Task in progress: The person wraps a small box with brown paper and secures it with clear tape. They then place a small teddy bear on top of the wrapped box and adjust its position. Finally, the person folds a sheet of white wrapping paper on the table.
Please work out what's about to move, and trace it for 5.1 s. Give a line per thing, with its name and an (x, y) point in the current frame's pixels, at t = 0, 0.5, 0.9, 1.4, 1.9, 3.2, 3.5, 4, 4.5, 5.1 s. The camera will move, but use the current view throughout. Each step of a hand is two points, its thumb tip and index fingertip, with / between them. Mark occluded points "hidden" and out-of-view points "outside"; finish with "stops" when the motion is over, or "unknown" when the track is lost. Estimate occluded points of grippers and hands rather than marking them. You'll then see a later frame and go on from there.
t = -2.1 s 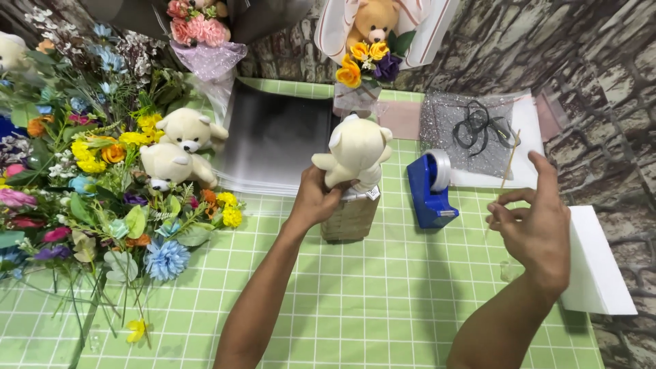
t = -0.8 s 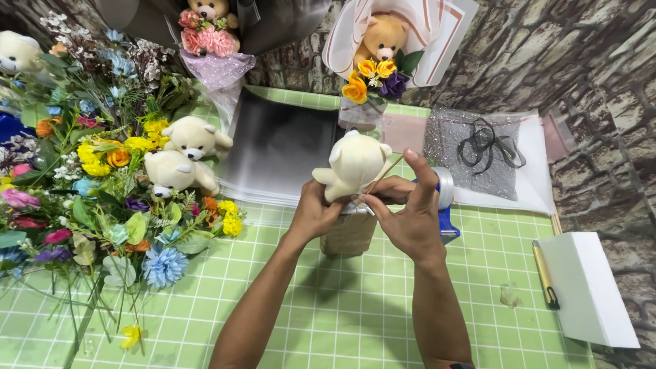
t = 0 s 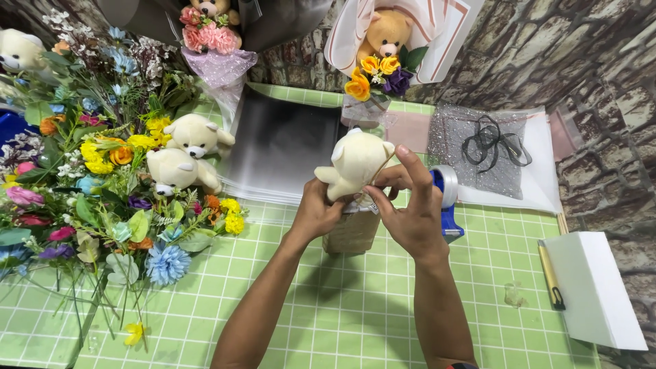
cream teddy bear: (357, 164) (356, 163) (353, 161) (356, 161) (357, 161) (366, 178) (369, 182) (369, 190) (375, 173) (354, 179)
thin wooden stick: (378, 172) (376, 169) (365, 170) (365, 173) (361, 186) hidden hidden hidden hidden hidden
left hand: (351, 196)/(348, 181) (351, 194)/(348, 179) (352, 194)/(350, 180) (353, 194)/(351, 178) (355, 193)/(354, 175) (371, 223)/(362, 175) (368, 222)/(362, 184) (351, 243)/(351, 176) (378, 257)/(332, 185) (330, 225)/(334, 177)
right hand: (369, 185)/(404, 146) (369, 180)/(396, 135) (362, 182)/(375, 135) (360, 186)/(373, 140) (361, 186)/(368, 163) (371, 206)/(393, 153) (378, 205)/(396, 160) (386, 228)/(409, 160) (361, 231)/(383, 164) (375, 210)/(378, 173)

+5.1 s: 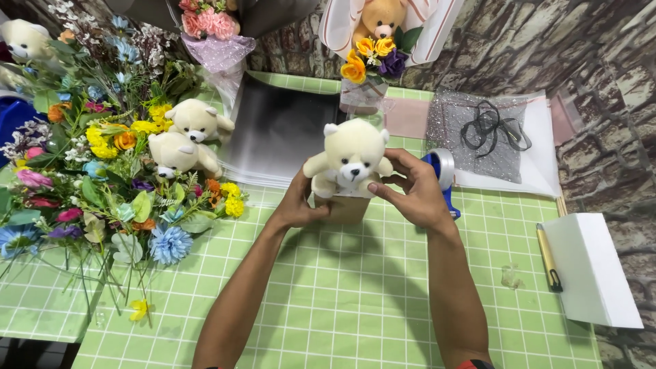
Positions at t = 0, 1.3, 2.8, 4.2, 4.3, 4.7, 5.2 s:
cream teddy bear: (351, 160) (353, 163) (342, 132) (351, 134) stops
left hand: (327, 207)/(331, 159) (350, 187)/(340, 166) (348, 196)/(330, 159) (350, 196)/(325, 147) (347, 193)/(329, 157) (349, 194)/(329, 153) (350, 195)/(321, 145)
right hand: (370, 189)/(374, 153) (354, 203)/(358, 171) (359, 190)/(372, 141) (357, 196)/(365, 151) (357, 195)/(367, 147) (358, 195)/(367, 150) (359, 197)/(376, 152)

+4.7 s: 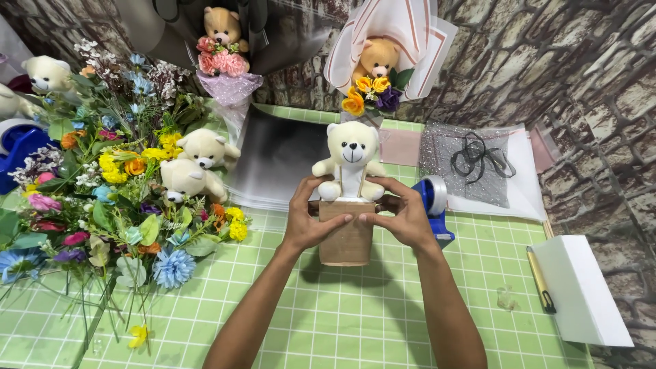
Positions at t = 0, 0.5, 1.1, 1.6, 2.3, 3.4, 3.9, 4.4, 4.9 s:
cream teddy bear: (351, 161) (351, 158) (356, 161) (354, 162) (362, 169) (351, 160) stops
right hand: (358, 219)/(367, 177) (360, 220)/(375, 178) (357, 226)/(374, 167) (356, 225)/(370, 169) (358, 228)/(352, 186) (355, 219)/(372, 172) (353, 222)/(375, 176) (352, 223)/(372, 176) (357, 233)/(363, 181)

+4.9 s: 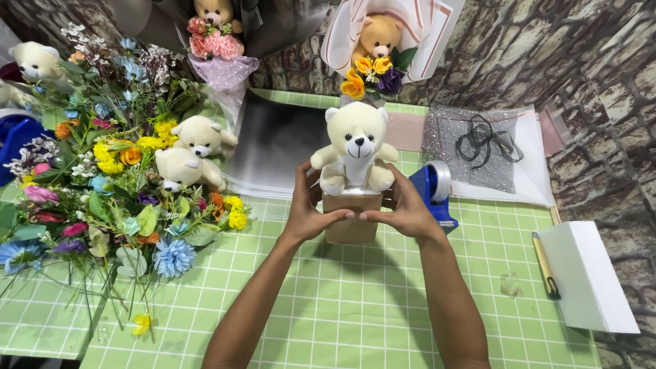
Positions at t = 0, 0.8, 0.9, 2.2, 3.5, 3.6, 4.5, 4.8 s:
cream teddy bear: (355, 149) (410, 132) stops
small box wrapped in brown paper: (351, 218) (391, 176) stops
white wrapping sheet with pink border: (531, 161) (531, 161) (531, 161) (533, 165) (552, 132) (558, 136) (349, 262) (346, 267)
left hand: (354, 215)/(320, 159) (385, 181)/(383, 150) (384, 182)/(383, 152) (371, 226)/(363, 236) (366, 221)/(359, 237) (366, 221)/(361, 236) (310, 226)/(306, 231) (305, 231)/(290, 201)
right hand: (357, 220)/(363, 167) (436, 194)/(459, 156) (437, 195)/(459, 157) (464, 193)/(462, 190) (642, 121)/(624, 101) (643, 124)/(626, 116) (359, 282)/(355, 255) (359, 286)/(357, 251)

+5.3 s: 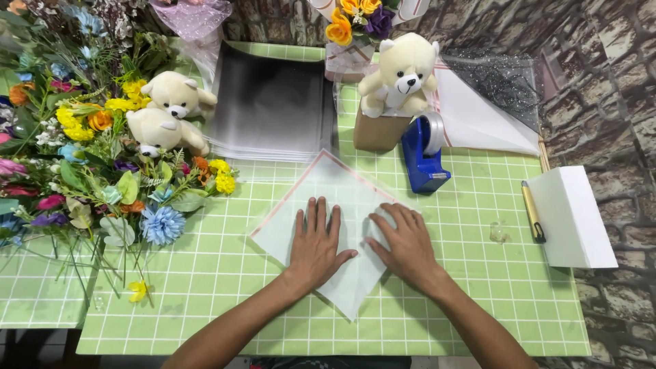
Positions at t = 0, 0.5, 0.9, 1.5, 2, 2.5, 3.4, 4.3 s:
left hand: (357, 252)/(337, 210) (355, 260)/(340, 208) (356, 269)/(343, 212) (348, 267)/(341, 216) (330, 269)/(338, 221) (337, 268)/(339, 220) (347, 268)/(345, 228) (349, 269)/(345, 227)
right hand: (369, 241)/(369, 216) (422, 220)/(401, 211) (404, 209)/(380, 177) (369, 187)/(372, 194) (359, 182)/(364, 187) (357, 180)/(362, 184) (357, 184)/(360, 182) (362, 182)/(365, 164)

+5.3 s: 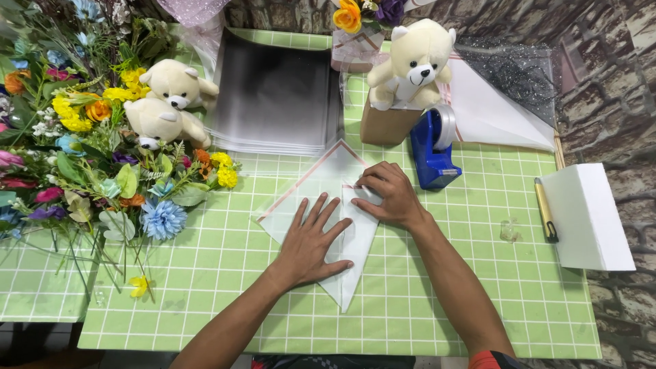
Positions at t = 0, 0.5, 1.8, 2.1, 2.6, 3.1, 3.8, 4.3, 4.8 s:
white wrapping sheet with pink border: (334, 221) (335, 222) (349, 237) stops
left hand: (354, 265)/(351, 222) (359, 265)/(352, 218) (368, 289)/(367, 239) (372, 287)/(370, 239) (373, 283)/(371, 238) (373, 282)/(372, 231) unknown
right hand: (351, 199)/(358, 187) (353, 202)/(360, 192) (369, 219)/(378, 211) (372, 219)/(380, 210) (375, 219)/(381, 209) (378, 221)/(381, 206) (388, 214)/(406, 205) (377, 229)/(380, 207) (377, 235)/(379, 211)

